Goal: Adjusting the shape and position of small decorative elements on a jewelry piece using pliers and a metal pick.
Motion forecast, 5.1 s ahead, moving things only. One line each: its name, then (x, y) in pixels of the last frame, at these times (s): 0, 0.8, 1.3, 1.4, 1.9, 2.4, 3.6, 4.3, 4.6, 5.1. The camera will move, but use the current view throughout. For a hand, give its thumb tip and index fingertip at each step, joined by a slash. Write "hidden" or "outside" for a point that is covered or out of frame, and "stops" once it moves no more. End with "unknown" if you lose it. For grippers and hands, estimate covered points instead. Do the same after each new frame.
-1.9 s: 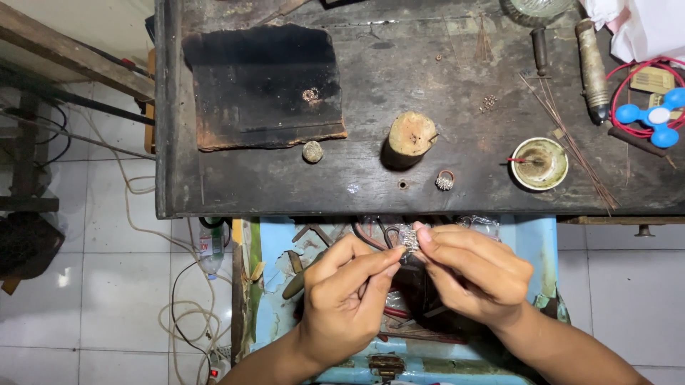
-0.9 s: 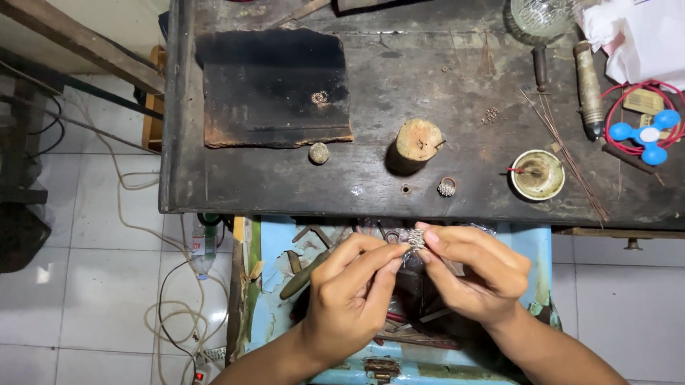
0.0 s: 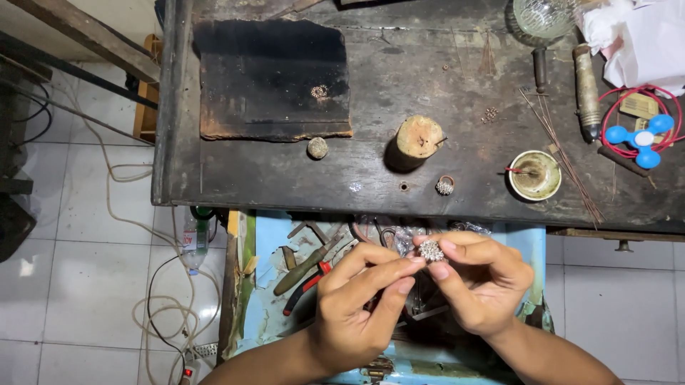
silver cluster ring: (430, 251) (438, 252) (437, 253) (437, 253) (440, 260) (440, 270) (439, 244) (435, 226) (433, 221) (432, 214)
left hand: (405, 278)/(416, 260) (406, 272)/(419, 244) (409, 270)/(422, 243) (411, 270)/(423, 244) (416, 273)/(429, 251) (407, 276)/(434, 261) (294, 181)/(308, 163) (301, 176)/(320, 153) (302, 178)/(319, 154) (338, 200)/(344, 189)
right hand: (435, 264)/(444, 252) (432, 266)/(447, 243) (431, 266)/(448, 255) (430, 267)/(448, 256) (436, 263)/(451, 268) (441, 269)/(452, 273) (437, 255)/(471, 224) (432, 242)/(458, 208) (428, 236)/(454, 204) (428, 232)/(449, 203)

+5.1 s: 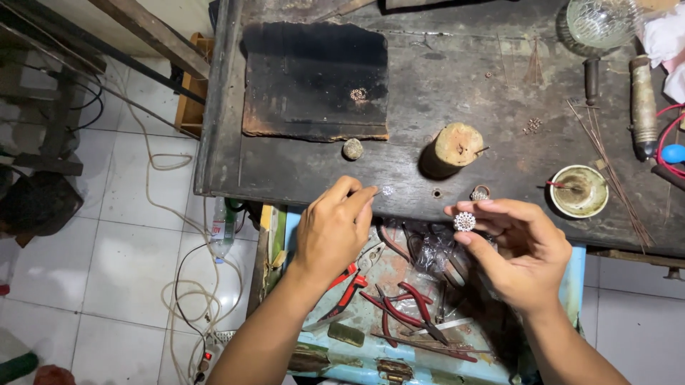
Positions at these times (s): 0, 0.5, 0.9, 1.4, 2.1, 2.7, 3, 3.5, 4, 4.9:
silver cluster ring: (464, 221) (465, 224) (465, 224) (467, 224) (457, 234) (453, 236) (451, 236) (449, 237) stops
left hand: (367, 200)/(374, 189) (369, 201)/(377, 190) (369, 202)/(377, 191) (371, 201)/(378, 192) (412, 249)/(439, 236) (416, 252)/(441, 236) (415, 251)/(439, 236) (410, 248)/(438, 236) (406, 250)/(438, 237) (403, 250)/(433, 238)
right hand: (458, 239)/(483, 211) (460, 239)/(484, 213) (460, 238)/(476, 223) (458, 237)/(477, 222) (455, 248)/(470, 230) (452, 245)/(462, 231) (449, 246)/(461, 230) (445, 247)/(459, 234) stops

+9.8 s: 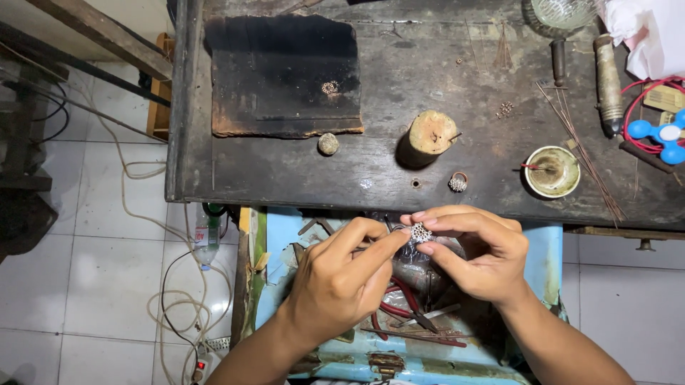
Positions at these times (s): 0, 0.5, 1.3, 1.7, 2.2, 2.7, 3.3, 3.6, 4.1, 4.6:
silver cluster ring: (421, 232) (429, 236) (421, 241) (419, 242) (415, 242) (415, 242) (417, 243) (423, 240) (431, 238) (421, 213)
red-handled metal pick: hidden (390, 223) (348, 298) (351, 286) (365, 265) (365, 272) (355, 301) (320, 295) (293, 187) hidden
left hand: (381, 245)/(405, 234) (383, 244)/(401, 240) (389, 255)/(402, 259) (390, 252)/(401, 254) (400, 251)/(405, 248) (402, 254)/(406, 251) (401, 265)/(406, 263) (345, 234)/(354, 223) (272, 177)/(301, 157) (302, 177)/(316, 167)
right hand: (420, 243)/(428, 231) (427, 250)/(439, 233) (420, 251)/(431, 235) (417, 253)/(428, 237) (413, 251)/(421, 237) (415, 251)/(423, 237) (418, 252)/(428, 241) (424, 253)/(436, 241) (431, 251)/(441, 234) (418, 228)/(429, 200)

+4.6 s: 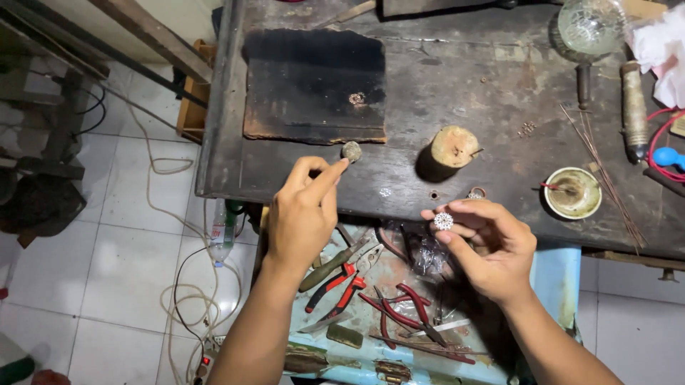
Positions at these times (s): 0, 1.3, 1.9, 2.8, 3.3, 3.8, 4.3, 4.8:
left hand: (330, 178)/(345, 170) (371, 207)/(378, 199) (371, 206)/(377, 197) (398, 226)/(410, 209) (406, 243)/(430, 224) stops
right hand: (439, 235)/(452, 209) (433, 225)/(443, 204) (431, 224)/(441, 202) (434, 227)/(440, 210) (430, 231)/(441, 215) stops

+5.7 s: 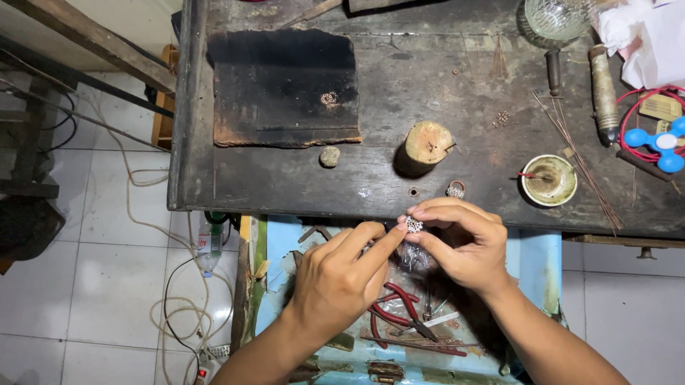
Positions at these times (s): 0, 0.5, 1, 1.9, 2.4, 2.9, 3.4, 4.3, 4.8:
silver cluster ring: (413, 224) (415, 226) (433, 232) (435, 242) (433, 246) (434, 248) (448, 263) (444, 261) (441, 259)
left hand: (378, 244)/(403, 228) (373, 248)/(405, 228) (401, 252)/(418, 230) (410, 255)/(426, 237) (403, 257)/(425, 240) (406, 260)/(424, 241) (416, 279)/(434, 259) (414, 277)/(427, 255) (413, 275)/(428, 256)
right hand: (408, 232)/(417, 219) (409, 236)/(420, 221) (421, 244)/(446, 227) (440, 247)/(447, 248) (439, 249)/(444, 254) (433, 256)/(446, 251) (442, 271)/(459, 263) (439, 268)/(456, 266) (444, 267)/(451, 268)

